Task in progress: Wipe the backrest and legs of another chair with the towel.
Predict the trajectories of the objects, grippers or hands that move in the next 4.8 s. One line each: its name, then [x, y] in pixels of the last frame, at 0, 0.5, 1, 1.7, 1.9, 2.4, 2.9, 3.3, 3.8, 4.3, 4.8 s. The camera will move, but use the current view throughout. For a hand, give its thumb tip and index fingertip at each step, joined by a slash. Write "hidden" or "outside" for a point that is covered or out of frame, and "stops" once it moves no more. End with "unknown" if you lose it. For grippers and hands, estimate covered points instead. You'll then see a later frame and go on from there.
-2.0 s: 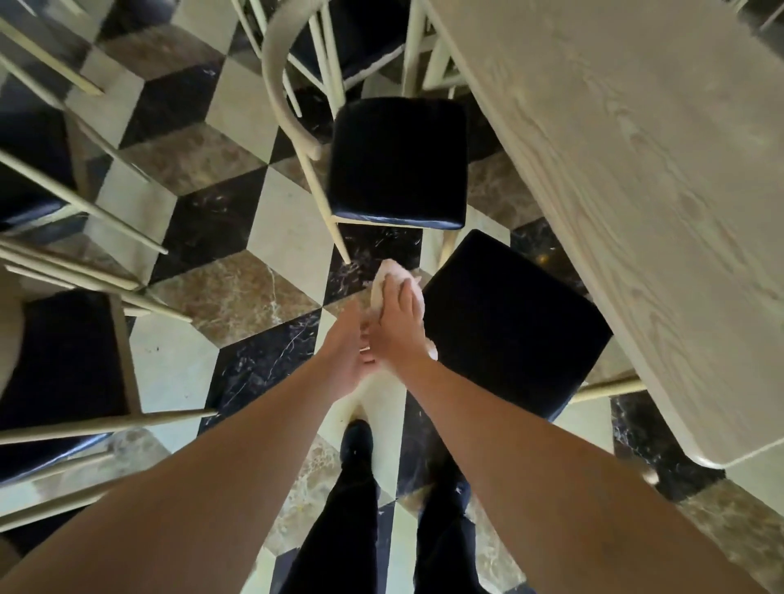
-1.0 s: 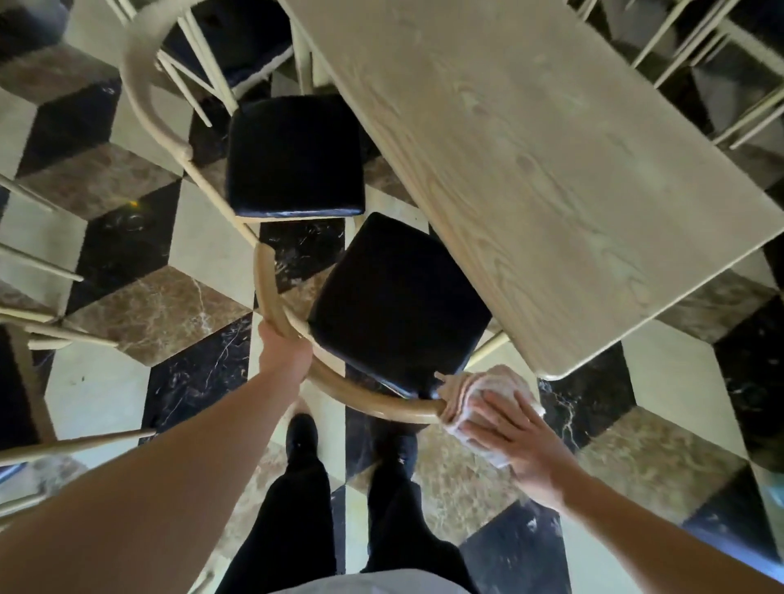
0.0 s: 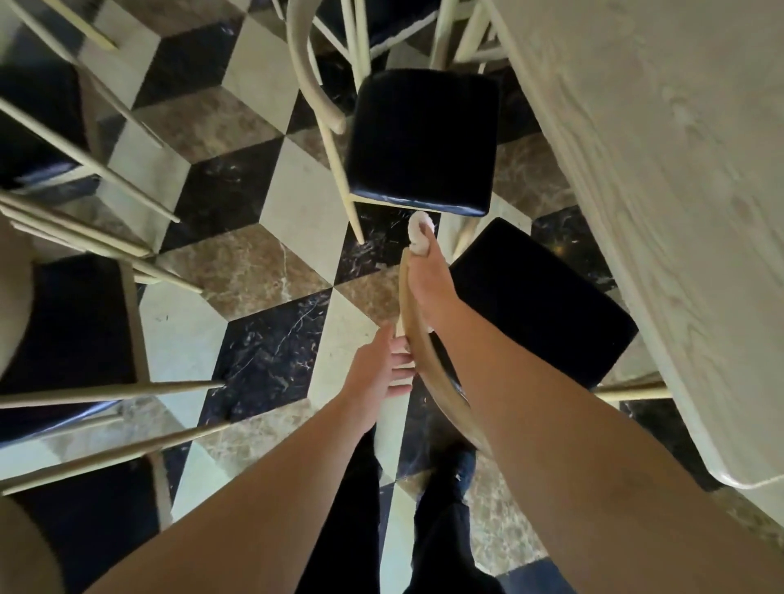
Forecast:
pale pink towel: [420, 230] [488, 403] [641, 490] [399, 244] [403, 249] [535, 467] [538, 474] [397, 297] [441, 289] hidden hidden
left hand: [390, 324]/[413, 344] [464, 390]/[419, 372] [455, 381]/[436, 385] [332, 349]/[358, 361] [350, 349]/[373, 361] [462, 378]/[416, 366] [457, 385]/[425, 368] [351, 333]/[373, 339] [375, 261]/[385, 274] [447, 264]/[445, 253] [442, 280]/[443, 271]
right hand: [419, 244]/[409, 226] [477, 427]/[476, 396] [629, 532]/[588, 464] [392, 299]/[404, 300] [391, 296]/[391, 290] [621, 503]/[585, 515] [605, 511]/[587, 515] [397, 349]/[381, 338] [453, 267]/[444, 270] [411, 319]/[409, 299] [404, 318]/[407, 318]

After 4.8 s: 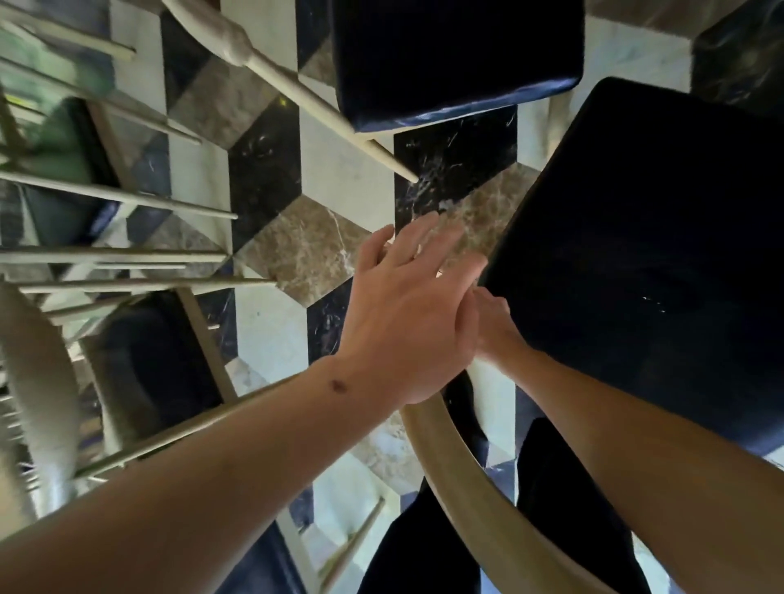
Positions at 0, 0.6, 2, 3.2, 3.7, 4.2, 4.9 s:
pale pink towel: hidden hidden outside hidden hidden [749, 527] [755, 370]
left hand: [463, 292]/[471, 263] [456, 287]/[469, 261] outside outside outside outside [770, 340]/[756, 331]
right hand: [450, 318]/[449, 325] [423, 320]/[421, 315] outside unknown

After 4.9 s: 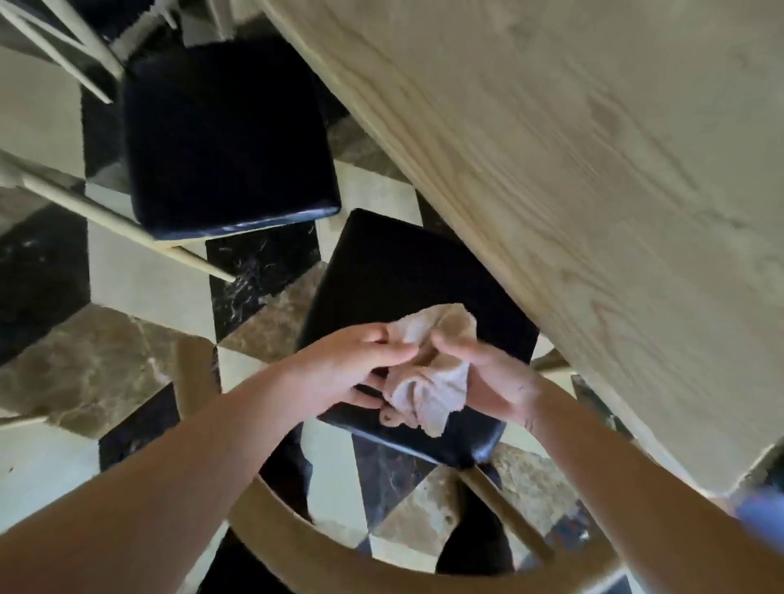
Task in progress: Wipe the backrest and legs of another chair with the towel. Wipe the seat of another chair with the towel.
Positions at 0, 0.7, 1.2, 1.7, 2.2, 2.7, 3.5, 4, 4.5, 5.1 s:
pale pink towel: [429, 367] [426, 218] [349, 265] [329, 398] [495, 266] [432, 411] [493, 298] [345, 322] [477, 346] [315, 311]
left hand: [422, 347]/[424, 346] [317, 252]/[341, 254] [320, 232]/[324, 231] [331, 267]/[352, 243] [352, 277]/[354, 250] [337, 292]/[365, 264] [340, 282]/[348, 252] [350, 262]/[345, 262] [364, 267]/[350, 254] [349, 211]/[347, 227]
right hand: [422, 341]/[391, 356] [414, 240]/[413, 222] [330, 297]/[330, 257] [354, 439]/[312, 394] [476, 280]/[499, 266] [393, 409]/[436, 412] [476, 325]/[492, 294] [338, 361]/[333, 311] [476, 383]/[476, 334] [316, 333]/[295, 300]

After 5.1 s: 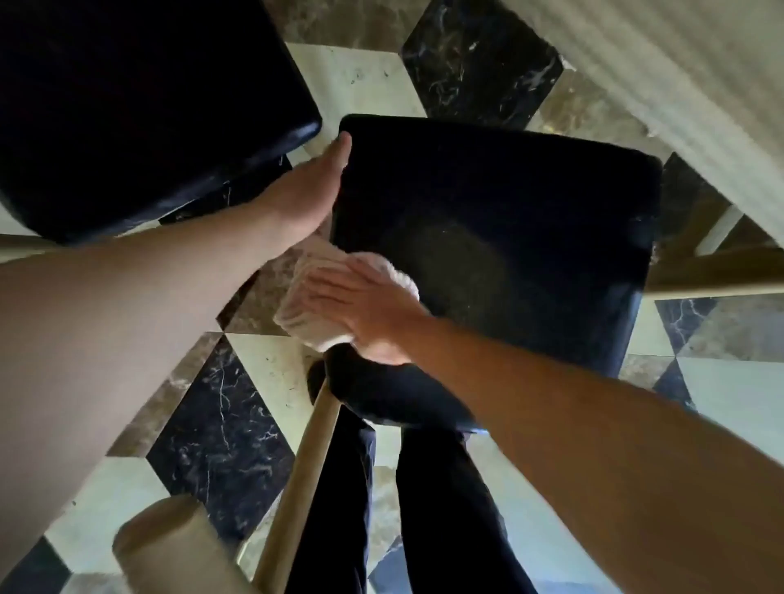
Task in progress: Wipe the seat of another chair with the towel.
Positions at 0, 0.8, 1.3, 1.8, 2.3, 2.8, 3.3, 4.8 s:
pale pink towel: [337, 294] [384, 391] [581, 266] [362, 323] [502, 161] [586, 361] [365, 244] [472, 330]
left hand: [349, 130]/[344, 155] [407, 249]/[431, 204] [407, 299]/[424, 220] [414, 222]/[423, 191] [372, 212]/[378, 187] [374, 238]/[362, 238] [388, 165]/[341, 158] [391, 306]/[406, 205]
right hand: [349, 323]/[305, 288] [419, 426]/[366, 395] [533, 302]/[581, 261] [344, 371]/[346, 304] [496, 211]/[501, 155] [535, 375]/[590, 359] [355, 289]/[346, 223] [446, 376]/[467, 328]

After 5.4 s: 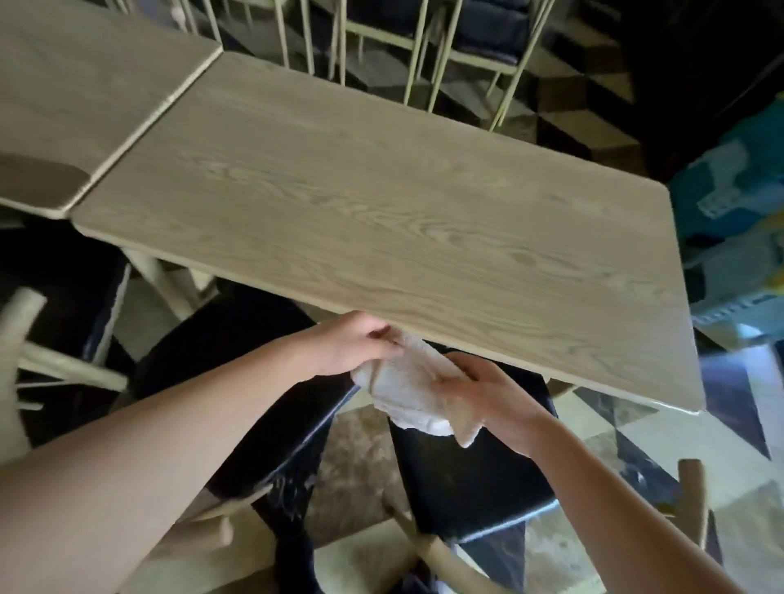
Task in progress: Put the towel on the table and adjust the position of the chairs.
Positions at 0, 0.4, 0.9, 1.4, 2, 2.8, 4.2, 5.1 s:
pale pink towel: [414, 386] [444, 342] [475, 345] [427, 326] [412, 312] [401, 275] stops
left hand: [399, 352]/[404, 351] [400, 277]/[416, 262] [465, 248]/[449, 306] [455, 258]/[459, 248] [388, 268]/[403, 220] [376, 252]/[380, 249] [145, 392]/[171, 367] [40, 350]/[5, 331]
right hand: [433, 389]/[424, 379] [487, 343]/[460, 311] [544, 330]/[527, 309] [548, 324]/[452, 385] [486, 262]/[425, 268] [426, 259]/[426, 251] [242, 433]/[270, 408] [177, 491]/[180, 524]

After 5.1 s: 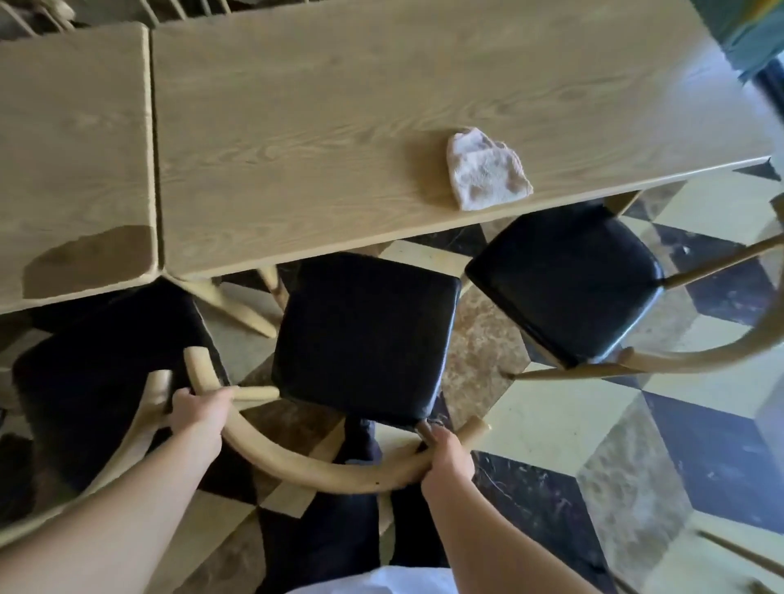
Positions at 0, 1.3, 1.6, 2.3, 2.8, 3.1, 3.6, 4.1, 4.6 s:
wooden chair with black seat: [567, 282] [567, 282] [567, 282] [567, 282] [567, 282] [567, 282] [567, 282] [589, 279] [580, 278]
wooden chair with black seat: [365, 337] [373, 305] [364, 306] [363, 305] [363, 300] [364, 291] [371, 288] stops
left hand: [237, 389]/[191, 393] [290, 357]/[281, 367] [284, 338]/[270, 343] [282, 314]/[258, 325] [302, 325]/[271, 341] [369, 324]/[353, 343] [580, 344]/[578, 349] [680, 338]/[663, 362] [657, 336]/[649, 360]
right hand: [422, 423]/[430, 445] [481, 315]/[487, 315] [464, 292]/[470, 292] [458, 281]/[465, 289] [458, 281]/[463, 292] [505, 293]/[504, 301] [662, 315]/[662, 321] [771, 298]/outside [774, 235]/[781, 235]

